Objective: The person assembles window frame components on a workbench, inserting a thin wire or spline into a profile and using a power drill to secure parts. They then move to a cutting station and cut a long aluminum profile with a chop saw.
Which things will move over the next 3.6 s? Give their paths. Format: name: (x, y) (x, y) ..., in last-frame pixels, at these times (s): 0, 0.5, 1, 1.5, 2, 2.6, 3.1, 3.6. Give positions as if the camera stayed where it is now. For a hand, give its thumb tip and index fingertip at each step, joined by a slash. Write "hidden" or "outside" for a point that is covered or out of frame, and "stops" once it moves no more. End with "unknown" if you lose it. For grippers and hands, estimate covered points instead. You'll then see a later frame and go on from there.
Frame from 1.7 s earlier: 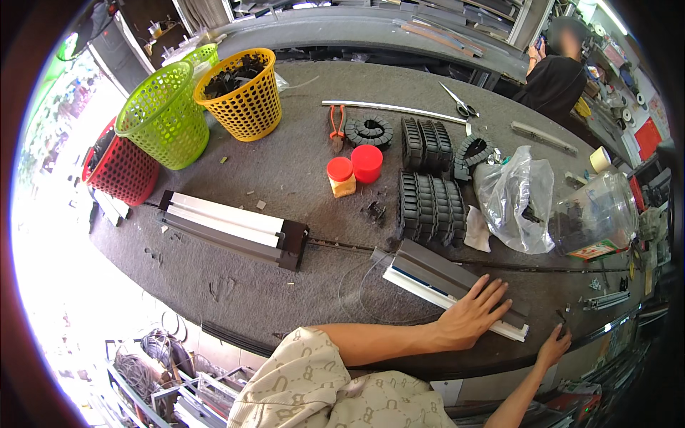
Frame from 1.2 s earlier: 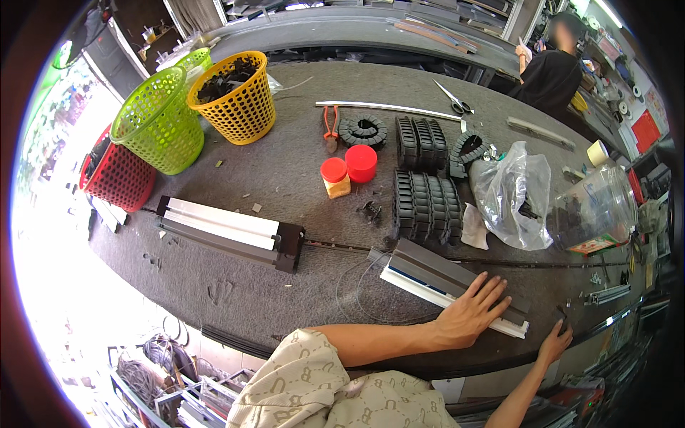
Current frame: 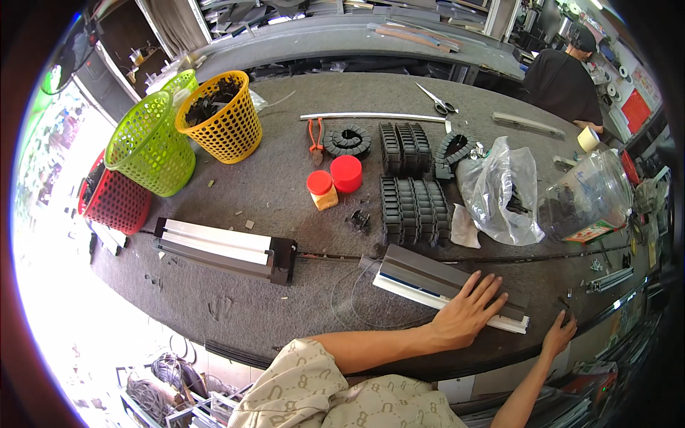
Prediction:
left hand: (483, 321)/(505, 292) (482, 322)/(504, 293) (482, 323)/(504, 294) (480, 324)/(504, 294) (478, 325)/(503, 295) (469, 322)/(494, 293) (494, 326)/(520, 292) (574, 375)/(582, 363)

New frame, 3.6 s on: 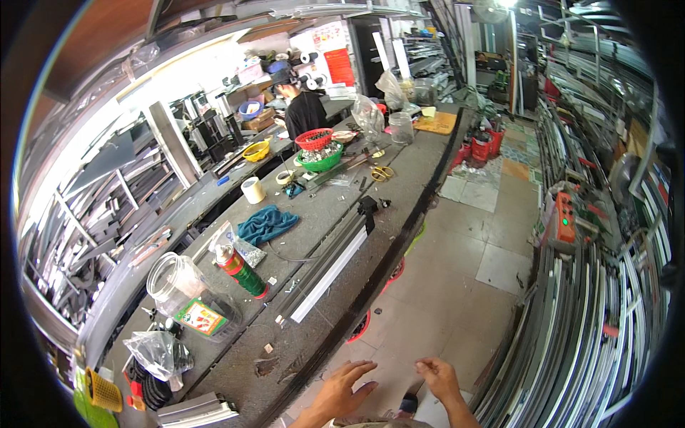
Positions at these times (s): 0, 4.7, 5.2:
left hand: (376, 385)/(375, 366) (395, 241)/(386, 238) (395, 241)/(386, 239)

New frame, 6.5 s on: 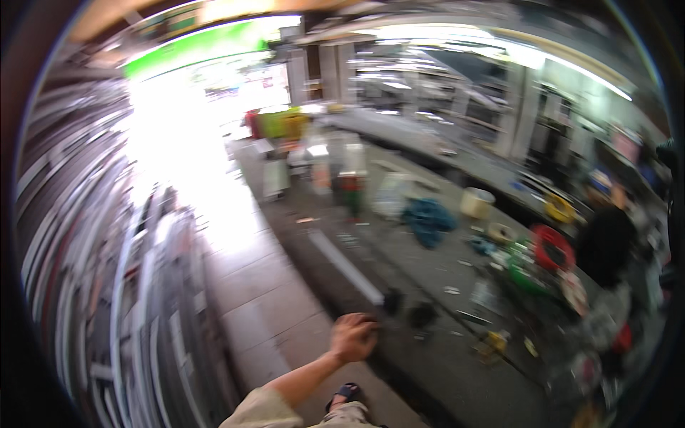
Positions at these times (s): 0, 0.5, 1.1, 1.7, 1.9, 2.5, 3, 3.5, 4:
left hand: (369, 337)/(374, 328) (439, 349)/(449, 334) (441, 418)/(457, 414) outside outside outside outside outside (315, 407)/(325, 401)

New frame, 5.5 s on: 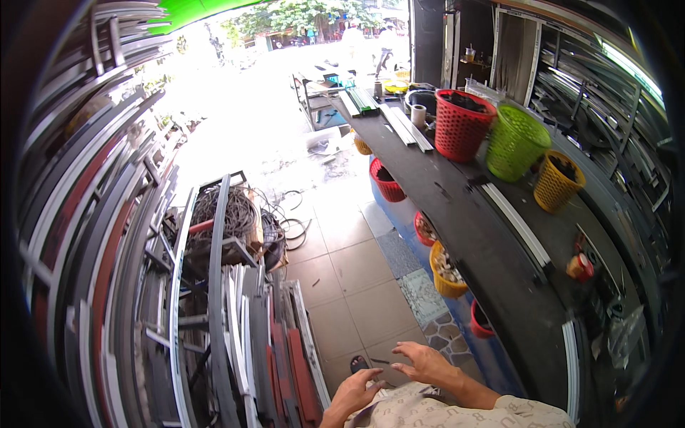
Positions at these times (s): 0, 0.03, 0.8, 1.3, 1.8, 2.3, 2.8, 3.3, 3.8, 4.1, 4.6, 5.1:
left hand: (383, 383)/(380, 371) (377, 371)/(374, 360) (336, 168)/(338, 164) (321, 119)/(324, 117) (340, 89)/(343, 87) (351, 82)/(360, 90) (359, 82)/(362, 91) stops
right hand: (394, 367)/(396, 352) (390, 356)/(392, 341) (355, 144)/(364, 135) (355, 104)/(372, 93) (357, 104)/(373, 95) (355, 93)/(369, 101) (365, 90)/(374, 93) (364, 95)/(367, 93) (355, 110)/(358, 112) stops

